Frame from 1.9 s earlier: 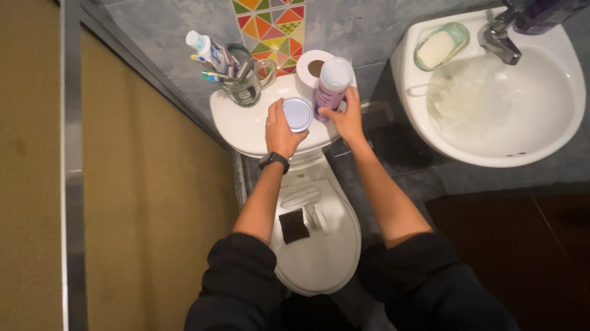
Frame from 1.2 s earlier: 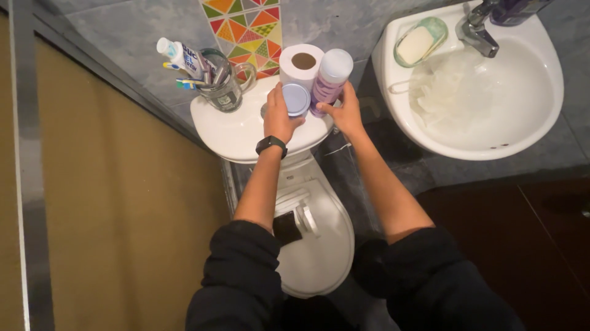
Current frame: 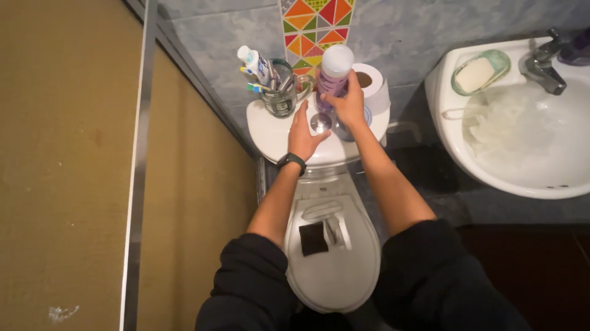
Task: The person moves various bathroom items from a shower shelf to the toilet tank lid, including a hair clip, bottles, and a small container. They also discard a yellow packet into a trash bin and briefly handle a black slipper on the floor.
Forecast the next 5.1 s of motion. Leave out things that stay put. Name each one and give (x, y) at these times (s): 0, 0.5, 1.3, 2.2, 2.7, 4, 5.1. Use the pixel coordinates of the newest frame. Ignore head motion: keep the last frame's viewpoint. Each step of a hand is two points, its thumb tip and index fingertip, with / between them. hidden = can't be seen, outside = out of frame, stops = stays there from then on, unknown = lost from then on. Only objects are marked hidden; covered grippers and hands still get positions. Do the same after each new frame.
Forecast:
left hand: (329, 134)/(303, 101) (329, 135)/(305, 99) (325, 136)/(300, 99) (348, 300)/(322, 248) outside outside unknown
right hand: (323, 98)/(339, 70) (321, 97)/(336, 70) (327, 89)/(352, 51) (391, 259)/(421, 224) outside unknown

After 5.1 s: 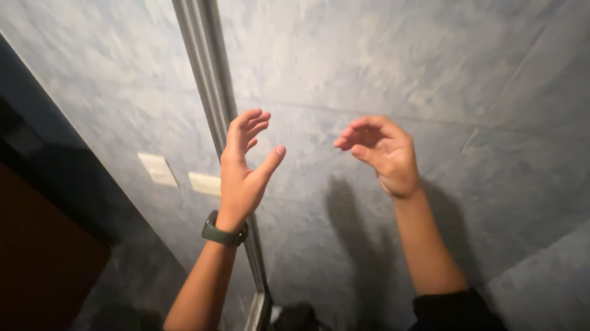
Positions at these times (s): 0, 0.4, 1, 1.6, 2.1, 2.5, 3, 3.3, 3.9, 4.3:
purple and lilac bottle with white top: hidden outside outside outside (307, 8) (274, 99) (175, 125) (146, 138) (32, 195) outside
left hand: (281, 149)/(257, 112) (273, 78)/(248, 39) (196, 45)/(197, 38) (204, 65)/(206, 63) (205, 148)/(201, 140) (176, 220)/(166, 213) (156, 234)/(144, 230) (138, 235)/(127, 232) (128, 270)/(99, 276) (59, 318)/outside
right hand: (353, 149)/(354, 126) (336, 52)/(333, 27) outside outside (291, 54)/outside (264, 161)/(288, 103) (176, 185)/(184, 132) (155, 196)/(157, 148) (56, 245)/(40, 201) outside

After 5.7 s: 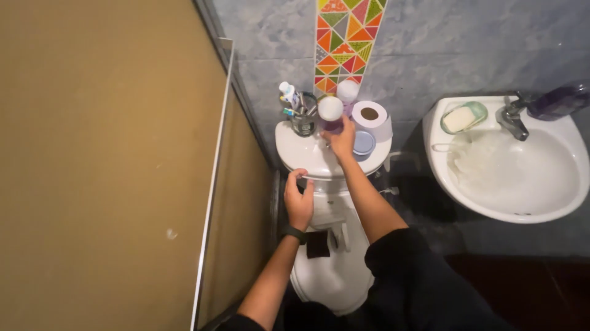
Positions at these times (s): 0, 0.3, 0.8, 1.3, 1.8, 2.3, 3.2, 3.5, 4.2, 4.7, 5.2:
left hand: (310, 180)/(304, 172) (305, 175)/(299, 168) (299, 185)/(293, 177) (297, 186)/(292, 179) (296, 187)/(292, 179) (294, 185)/(288, 178) (310, 258)/(304, 236) (324, 319)/(326, 287) outside outside outside
right hand: (322, 135)/(337, 116) (319, 133)/(332, 116) (317, 135)/(335, 119) (318, 136)/(335, 119) (322, 127)/(341, 114) (320, 130)/(338, 114) (355, 235)/(374, 223) (366, 264)/(388, 255) outside outside outside

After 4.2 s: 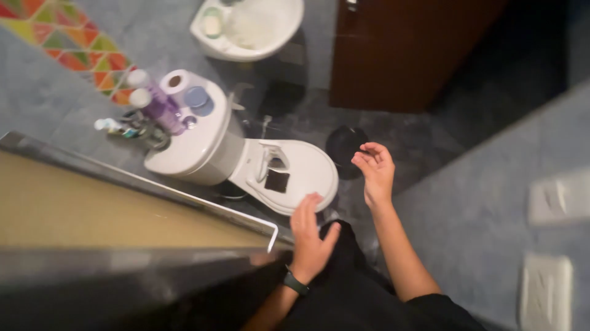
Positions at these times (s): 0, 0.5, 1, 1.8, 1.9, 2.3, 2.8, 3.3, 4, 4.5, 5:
left hand: (336, 225)/(316, 198) (336, 230)/(321, 200) (382, 256)/(382, 222) outside/(410, 306) outside/(434, 322) outside outside outside unknown
right hand: (355, 159)/(366, 146) (417, 217)/(433, 209) (426, 273)/(441, 266) outside outside outside outside unknown

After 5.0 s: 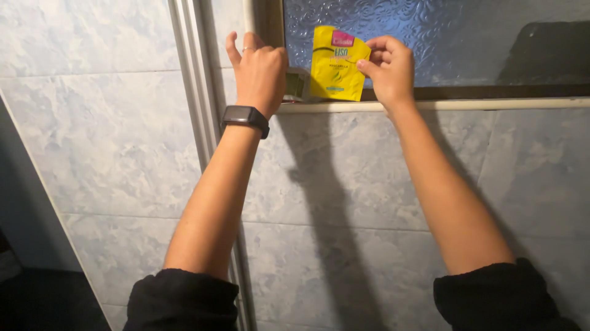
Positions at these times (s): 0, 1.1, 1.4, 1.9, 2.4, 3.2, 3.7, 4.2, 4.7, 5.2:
yellow packet: (338, 64) (335, 98) (333, 123) (320, 163) (304, 176) (299, 169) (294, 210) (235, 297) outside outside
red sachet: hidden (305, 93) (305, 93) (305, 93) (305, 93) (319, 64) (294, 190) (233, 269) outside outside
left hand: (272, 61)/(280, 68) (304, 114)/(308, 111) (307, 120)/(316, 110) (308, 156)/(310, 148) (292, 171)/(292, 159) (286, 165)/(287, 152) (276, 213)/(279, 194) (217, 298)/(198, 283) outside outside
right hand: (360, 61)/(365, 47) (362, 98)/(364, 85) (358, 121)/(359, 107) (348, 166)/(346, 146) (350, 98)/(352, 90) (345, 64)/(346, 51) (313, 174)/(302, 160) (254, 263)/(240, 254) outside outside

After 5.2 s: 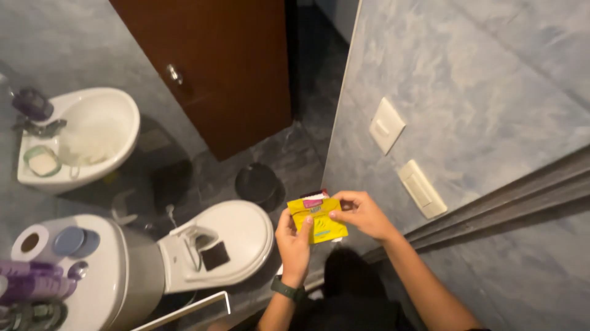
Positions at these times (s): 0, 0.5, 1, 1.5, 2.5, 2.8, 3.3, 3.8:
yellow packet: (318, 219) (296, 225) (256, 212) (261, 187) (263, 188) (259, 189) (264, 191) hidden
red sachet: (315, 194) (291, 204) (247, 197) (261, 172) hidden hidden (256, 192) hidden
left hand: (309, 217)/(305, 206) (288, 225)/(286, 218) (260, 220)/(247, 214) (261, 194)/(254, 189) (258, 194)/(257, 191) (259, 194)/(250, 191) (259, 195)/(248, 193) (264, 200)/(252, 198)
right hand: (331, 215)/(326, 208) (307, 220)/(303, 214) (264, 208)/(256, 204) (265, 184)/(261, 180) (265, 186)/(264, 183) (264, 184)/(262, 183) (266, 186)/(256, 182) (270, 189)/(258, 185)

